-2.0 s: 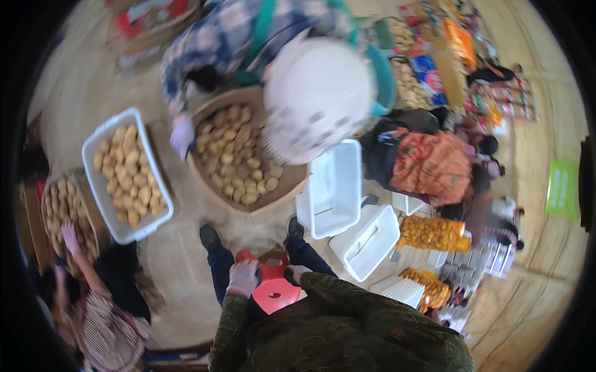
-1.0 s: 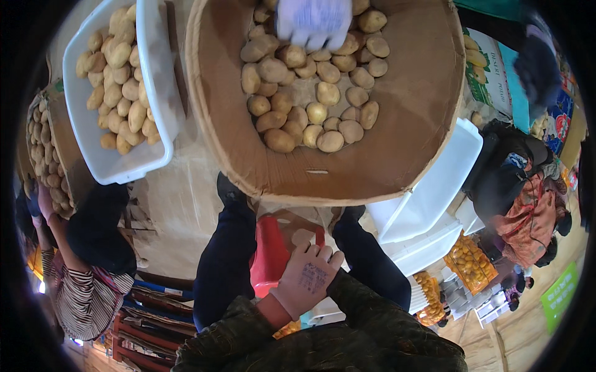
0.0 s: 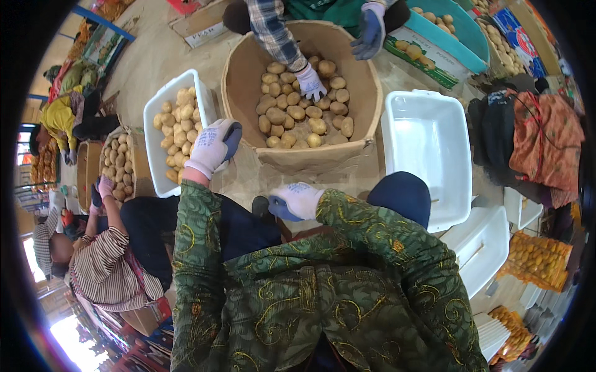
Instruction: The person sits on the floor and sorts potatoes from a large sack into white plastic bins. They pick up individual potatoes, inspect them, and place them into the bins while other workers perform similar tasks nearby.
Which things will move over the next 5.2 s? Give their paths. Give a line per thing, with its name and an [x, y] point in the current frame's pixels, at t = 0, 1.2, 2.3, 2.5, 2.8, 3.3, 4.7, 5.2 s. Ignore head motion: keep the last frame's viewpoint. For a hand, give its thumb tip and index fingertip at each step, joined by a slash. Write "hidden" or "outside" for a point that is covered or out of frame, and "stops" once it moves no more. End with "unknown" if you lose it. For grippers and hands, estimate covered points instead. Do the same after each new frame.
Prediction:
blemished yellow potato: hidden [291, 117] [323, 125] [309, 117] [318, 112] [315, 116] [330, 120] [329, 134]
left hand: [238, 132]/[237, 127] [289, 121]/[291, 111] [326, 115]/[323, 97] [294, 88]/[299, 87] [327, 122]/[323, 91] [306, 100]/[313, 91] [341, 125]/[338, 102] [327, 90]/[328, 105]
right hand: [271, 209]/[273, 205] [352, 112]/[341, 110] [332, 105]/[304, 109] [327, 102]/[299, 107] [336, 106]/[311, 102] [332, 102]/[306, 105] [344, 109]/[316, 116] [347, 113]/[302, 138]

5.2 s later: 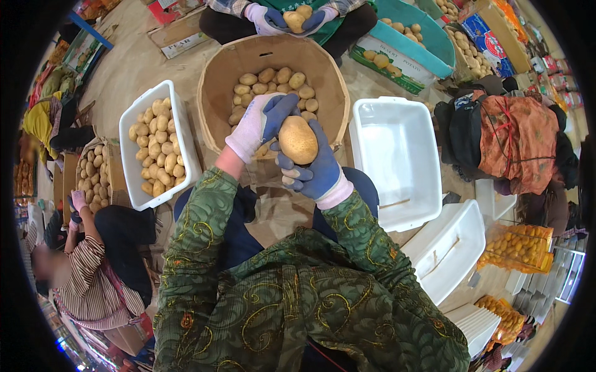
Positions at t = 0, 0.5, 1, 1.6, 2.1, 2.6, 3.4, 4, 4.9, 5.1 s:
blemished yellow potato: [298, 139] [298, 147] [392, 94] hidden hidden hidden hidden hidden hidden hidden
long tan potato: hidden hidden hidden [231, 115] [235, 113] [237, 112] [258, 131] [256, 139] [239, 125] [235, 119]
left hand: [296, 99]/[296, 113] [298, 127]/[301, 120] [297, 131]/[297, 131] [276, 184]/[276, 176] [258, 189]/[258, 178] [255, 164]/[256, 154] [243, 107]/[254, 108] [243, 110]/[250, 115] [250, 103]/[266, 103] [248, 105]/[266, 101]
right hand: [315, 119]/[273, 144] [317, 125]/[287, 136] [402, 95]/[382, 90] [281, 90]/[276, 92] [243, 124]/[234, 118] [249, 108]/[242, 108] [301, 121]/[282, 113] [282, 128]/[253, 144] [278, 128]/[261, 112] [283, 125]/[265, 110]

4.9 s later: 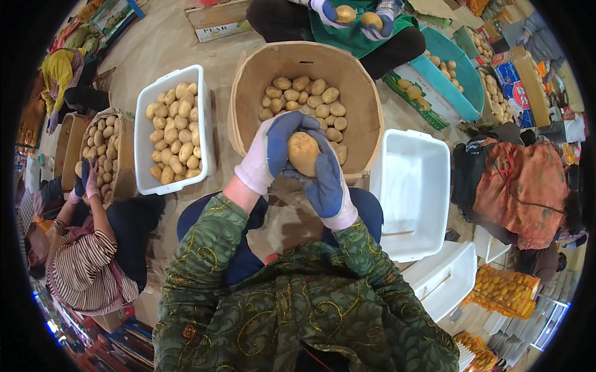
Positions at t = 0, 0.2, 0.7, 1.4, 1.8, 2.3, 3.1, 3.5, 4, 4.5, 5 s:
long tan potato: [304, 153] [306, 151] [359, 160] hidden hidden hidden hidden hidden hidden hidden hidden
large oval potato: hidden hidden hidden [259, 134] [259, 134] [272, 130] [324, 163] [324, 153] [323, 150] [377, 165] hidden
left hand: [300, 120]/[315, 123] [303, 126]/[319, 124] [314, 133]/[318, 129] [309, 204]/[311, 200] [294, 206]/[297, 196] [290, 199]/[290, 191] [322, 155]/[321, 139] [329, 159]/[332, 135] [323, 133]/[327, 120] [289, 113]/[297, 110] [263, 116]/[269, 113]
right hand: [326, 155]/[307, 131] [333, 154]/[311, 130] [357, 164]/[349, 147] [328, 122]/[322, 126] [268, 150]/[265, 134] [269, 138]/[268, 123] [338, 141]/[303, 157] [337, 150]/[306, 146] [325, 153]/[308, 145] [392, 161]/[368, 164] [405, 180]/[397, 180]

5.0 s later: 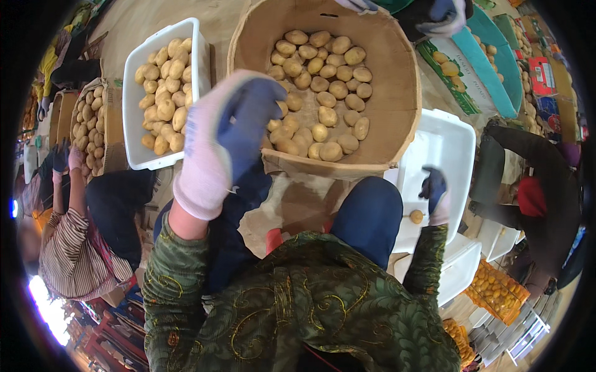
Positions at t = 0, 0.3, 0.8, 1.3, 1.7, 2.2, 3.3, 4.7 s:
pale potato with green spot: hidden hidden hidden [281, 116] [298, 100] [395, 133] hidden hidden
left hand: [268, 96]/[278, 89] [289, 191]/[289, 184] [283, 202]/[287, 186] [284, 202]/[286, 189] [297, 198]/[298, 185] [313, 185]/[311, 178] [331, 187]/[332, 179] [261, 80]/[262, 73]
right hand: [431, 172]/[422, 169] [293, 116]/[289, 105] [274, 128]/[273, 118] [276, 127]/[275, 119] [303, 91]/[291, 92] [379, 153]/[403, 112] [390, 110]/[374, 98] [344, 139]/[325, 132]

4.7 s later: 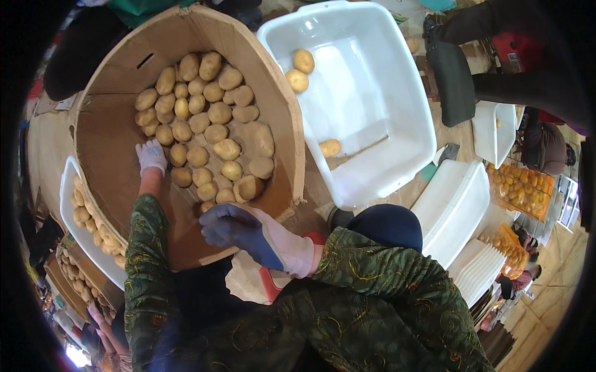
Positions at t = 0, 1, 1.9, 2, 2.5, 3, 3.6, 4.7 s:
brown oval potato: [152, 146] [218, 216] [268, 363] [273, 356] outside [290, 297] hidden hidden
left hand: [157, 152]/[154, 143] [213, 242]/[193, 183] [293, 370]/outside [295, 360]/outside outside [207, 351]/[231, 325] [225, 284]/[218, 268] [245, 295]/[241, 282]
right hand: [215, 227]/[201, 221] [232, 205]/[199, 178] [306, 365]/[275, 340] [303, 358]/[263, 334] outside [325, 296]/[271, 282] [425, 32]/[372, 13] [215, 160]/[201, 154]

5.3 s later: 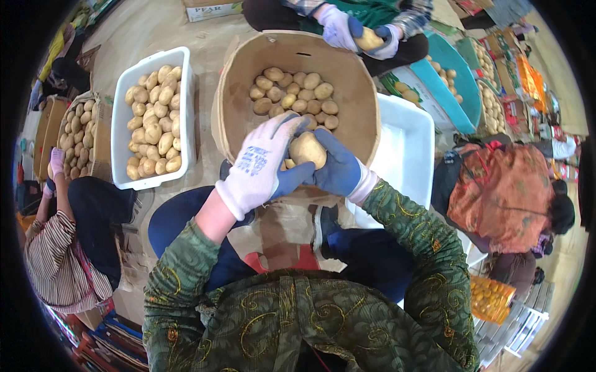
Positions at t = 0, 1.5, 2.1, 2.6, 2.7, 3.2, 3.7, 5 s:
large round potato: [307, 151] [319, 181] [340, 180] hidden hidden hidden hidden hidden
oblong yellow potato: hidden hidden hidden hidden hidden [259, 165] [275, 133] [313, 189]
left hand: [307, 165]/[302, 119] [335, 164]/[337, 162] [316, 144]/[317, 144] [273, 130]/[278, 127] [273, 132]/[283, 130] [270, 162]/[275, 151] [275, 148]/[284, 128] [318, 147]/[322, 154]
right hand: [316, 137]/[293, 135] [353, 163]/[319, 186] [364, 168]/[334, 173] [396, 167]/[388, 165] [377, 149]/[369, 141] [256, 165]/[256, 161] [280, 124]/[269, 126] [327, 183]/[301, 199]

